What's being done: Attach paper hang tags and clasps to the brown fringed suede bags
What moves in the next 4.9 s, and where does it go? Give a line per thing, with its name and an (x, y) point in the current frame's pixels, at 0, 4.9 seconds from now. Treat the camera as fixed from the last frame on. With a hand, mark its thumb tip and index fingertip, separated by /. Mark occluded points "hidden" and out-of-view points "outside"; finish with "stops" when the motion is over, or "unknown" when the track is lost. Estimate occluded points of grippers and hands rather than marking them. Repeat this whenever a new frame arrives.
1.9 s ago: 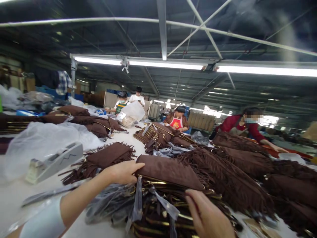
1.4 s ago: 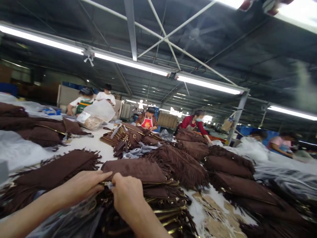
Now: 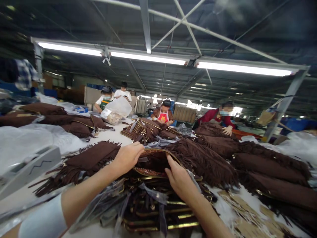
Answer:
brown fringed suede bag: (155, 163) (115, 174)
left hand: (143, 149)/(141, 154) outside
right hand: (169, 167)/(166, 155) (81, 235)/outside

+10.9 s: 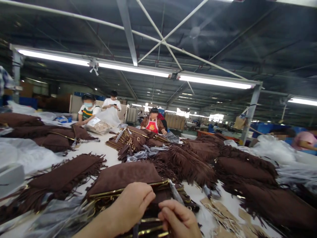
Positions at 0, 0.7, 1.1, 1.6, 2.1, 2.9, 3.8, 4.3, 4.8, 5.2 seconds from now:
brown fringed suede bag: (128, 178) (139, 172) (136, 169) (137, 169) (146, 174) (135, 166) (133, 171) (134, 170) (123, 169) (119, 167)
gold metal clasp: hidden hidden hidden hidden hidden (118, 177) (118, 182) (118, 182) (127, 187) (134, 180)
left hand: (150, 194)/(151, 205) (137, 163)/(140, 166) (127, 160)/(141, 161) (129, 158)/(138, 160) (131, 183)/(129, 185) (114, 179)/(121, 174) (114, 184)/(114, 179) (114, 184)/(119, 180) (115, 175)/(118, 178) (132, 187)/(135, 184)

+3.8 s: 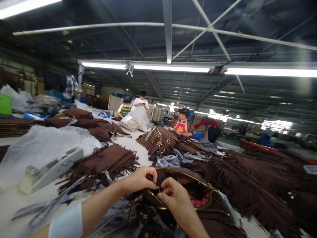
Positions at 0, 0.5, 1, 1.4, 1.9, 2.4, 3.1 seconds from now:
gold metal clasp: (158, 188) (157, 188) (172, 201) (183, 196) (184, 198) (187, 209) hidden
plastic-wrapped bag strap: hidden hidden hidden (178, 232) (178, 230) outside outside
left hand: (155, 190)/(154, 184) (155, 191)/(160, 188) (157, 182)/(161, 186) (181, 205)/(183, 201) (181, 208)/(181, 204) (183, 211)/(183, 213) (184, 219)/(186, 224)
right hand: (162, 196)/(161, 192) (160, 190)/(162, 190) (173, 179)/(172, 185) (190, 180)/(186, 180) (196, 194)/(189, 187) (196, 205)/(190, 205) (193, 215)/(193, 231)

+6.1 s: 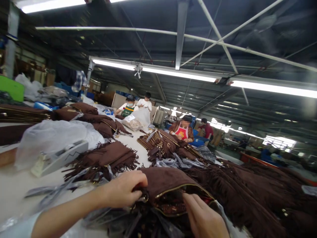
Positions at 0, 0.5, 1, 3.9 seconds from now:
brown fringed suede bag: (171, 186) (175, 188) (174, 189) (188, 188)
left hand: (138, 193)/(146, 191) (135, 182)/(148, 184) (226, 218)/(227, 212) outside
right hand: (188, 203)/(180, 194) (220, 212)/(209, 196) (232, 219)/(233, 225) outside

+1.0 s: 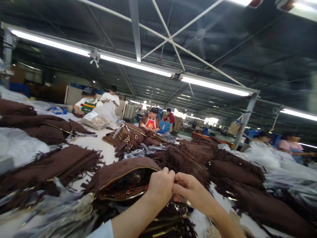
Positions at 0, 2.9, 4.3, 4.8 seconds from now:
brown fringed suede bag: (130, 178) (144, 172) stops
left hand: (171, 185)/(172, 181) (164, 227)/outside (108, 227)/(108, 232) (116, 184)/(111, 190)
right hand: (172, 185)/(173, 188) (234, 220)/(233, 226) unknown

